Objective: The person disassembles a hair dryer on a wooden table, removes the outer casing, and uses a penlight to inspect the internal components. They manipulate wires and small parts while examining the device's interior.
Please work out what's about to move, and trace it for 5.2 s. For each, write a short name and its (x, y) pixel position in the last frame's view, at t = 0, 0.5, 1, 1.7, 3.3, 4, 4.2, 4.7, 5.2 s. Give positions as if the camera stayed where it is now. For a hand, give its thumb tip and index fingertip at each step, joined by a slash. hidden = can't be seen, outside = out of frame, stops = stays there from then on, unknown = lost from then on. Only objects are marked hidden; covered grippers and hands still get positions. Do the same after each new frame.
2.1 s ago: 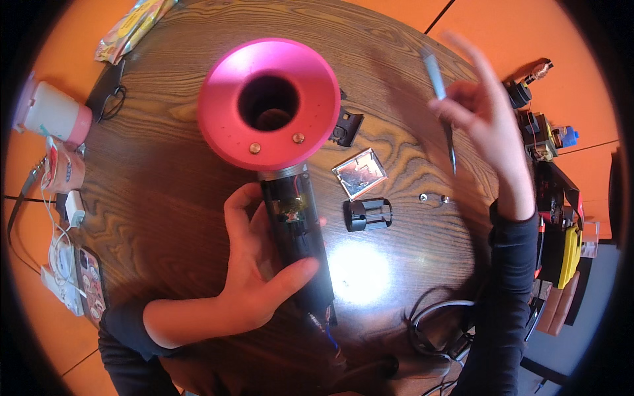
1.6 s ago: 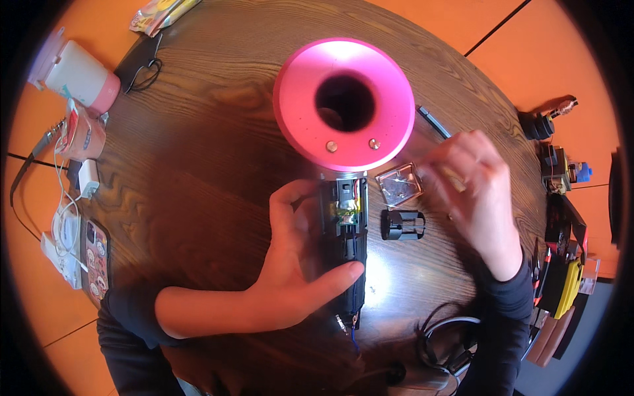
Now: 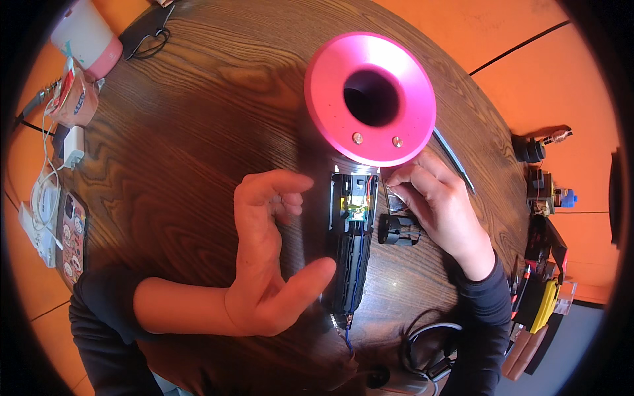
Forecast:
pink and gray hair dryer: (356, 171) (356, 171) (356, 171) (356, 171) (364, 165) (368, 165) (371, 164) stops
gray pen-shaped screwdriver: (455, 160) (455, 160) (455, 160) (521, 156) (483, 291) (463, 256) (451, 267) (455, 264) (430, 260)
tiny metal screw: hidden (400, 274) (376, 283) (364, 246) (376, 237) hidden hidden hidden hidden
left hand: (322, 268)/(300, 181) (360, 281)/(385, 259) (363, 288)/(378, 273) (359, 254)/(355, 242) (363, 245)/(363, 231) (344, 197)/(348, 185) (347, 193)/(341, 184) (348, 191)/(355, 178) (348, 194)/(335, 168)
right hand: (396, 191)/(399, 185) (393, 277)/(390, 265) (382, 270)/(392, 264) (539, 154)/(597, 108) (507, 334)/(524, 242) (473, 296)/(470, 204) (452, 299)/(452, 209) (447, 290)/(445, 213) (416, 261)/(427, 209)

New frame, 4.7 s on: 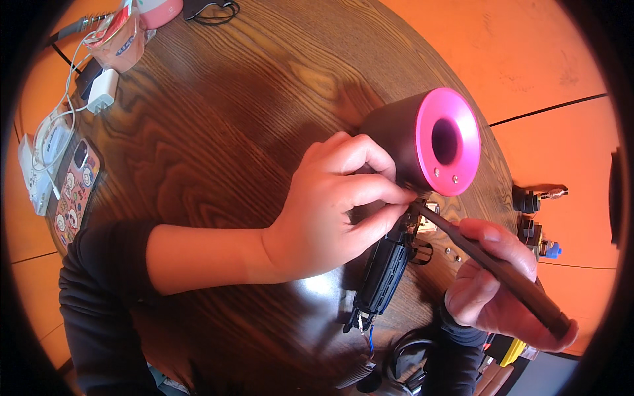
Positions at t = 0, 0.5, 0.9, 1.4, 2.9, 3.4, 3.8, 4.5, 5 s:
pink and gray hair dryer: (410, 188) (412, 189) (408, 189) (402, 162) (390, 191) (389, 192) (388, 191) (391, 193) (393, 195)
gray pen-shaped screwdriver: (493, 264) (477, 262) (476, 246) (491, 231) (444, 249) stops
left hand: (390, 207)/(403, 197) (390, 209)/(388, 185) (403, 272)/(406, 204) (388, 250)/(383, 168) (364, 267)/(361, 188) stops
right hand: (474, 290)/(480, 235) (445, 271)/(474, 229) (460, 245)/(519, 202) (526, 288)/(554, 270) (427, 270)/(452, 256) (434, 258)/(447, 249) (415, 269)/(440, 255) (439, 259)/(440, 255) (428, 264)/(443, 253)

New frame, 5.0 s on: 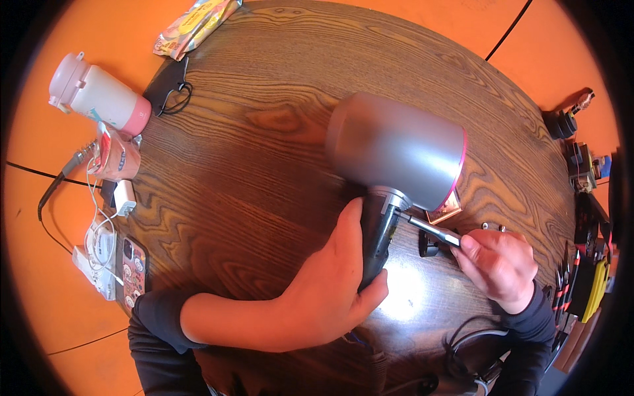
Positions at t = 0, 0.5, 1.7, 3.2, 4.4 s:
pink and gray hair dryer: (390, 195) (393, 195) (384, 173) (388, 166) (389, 165)
gray pen-shaped screwdriver: (453, 239) (455, 235) (559, 190) (434, 167) (437, 187)
left hand: (380, 277)/(358, 201) (381, 277)/(362, 198) (408, 255)/(389, 167) (419, 254)/(396, 169) (419, 254)/(388, 162)

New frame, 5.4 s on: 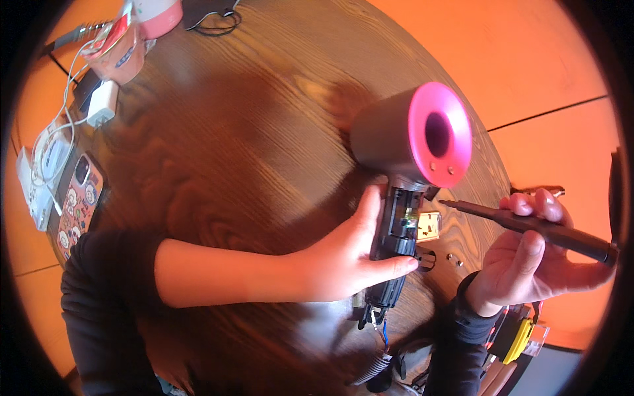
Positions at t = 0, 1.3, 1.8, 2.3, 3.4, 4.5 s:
pink and gray hair dryer: (408, 184) (395, 186) (391, 183) (395, 185) (401, 153) (392, 148)
gray pen-shaped screwdriver: (531, 227) (511, 230) (511, 178) (489, 200) (486, 194) (463, 199)
left hand: (411, 264)/(403, 180) (396, 263)/(391, 191) (395, 258)/(388, 181) (397, 257)/(388, 182) (404, 239)/(394, 163) (398, 245)/(386, 168)
right hand: (519, 241)/(560, 200) (472, 219)/(485, 195) (506, 190)/(567, 151) (497, 199)/(501, 176) (494, 194)/(493, 177) (481, 190)/(484, 167)

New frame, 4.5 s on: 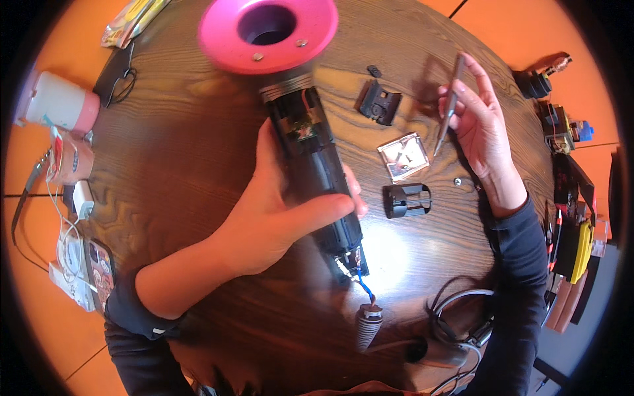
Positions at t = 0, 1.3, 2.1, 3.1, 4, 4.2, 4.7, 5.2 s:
gray pen-shaped screwdriver: (450, 105) (448, 106) (447, 113) (448, 113) (491, 119) (482, 117) (432, 163) (475, 263)
left hand: (347, 204)/(310, 118) (342, 206)/(301, 129) (342, 206)/(302, 126) (340, 208)/(300, 127) (335, 211)/(293, 123) (336, 206)/(303, 123) (341, 212)/(302, 123) (317, 198)/(218, 93)
right hand: (462, 86)/(460, 58) (461, 87)/(478, 67) (460, 92)/(474, 63) (460, 94)/(475, 61) (494, 75)/(480, 49) (474, 129)/(468, 87) (409, 174)/(407, 158) (417, 250)/(419, 229)

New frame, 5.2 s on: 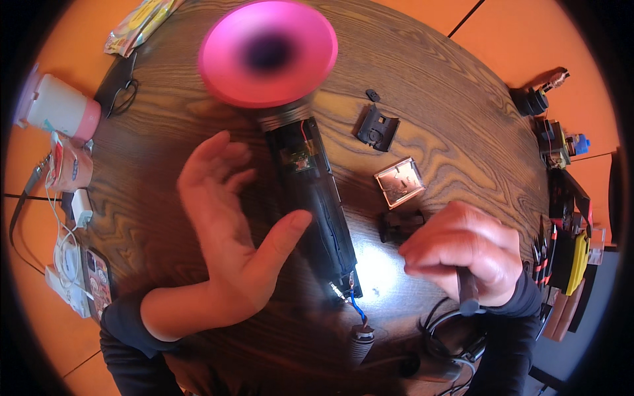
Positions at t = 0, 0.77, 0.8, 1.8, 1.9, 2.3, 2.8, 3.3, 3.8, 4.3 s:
gray pen-shaped screwdriver: (466, 286) (417, 351) (420, 351) (482, 251) (482, 242) (465, 222) (462, 250) (449, 250) (478, 269) (476, 273)
tiny metal screw: hidden hidden hidden hidden hidden (333, 254) (340, 255) (350, 255) (367, 267) hidden
left hand: (315, 225)/(220, 119) (345, 329)/(351, 327) (345, 331)/(351, 328) (340, 292)/(362, 277) (339, 285)/(368, 269) (309, 254)/(340, 231) (318, 247)/(346, 231) (328, 253)/(355, 237) (345, 269)/(363, 253) unknown
right hand: (410, 274)/(412, 255) (388, 338)/(370, 340) (388, 336)/(371, 339) (531, 255)/(563, 136) (531, 249)/(561, 137) (521, 200)/(532, 129) (488, 256)/(524, 195) (443, 270)/(457, 236) (509, 282)/(599, 249) (498, 294)/(587, 266)

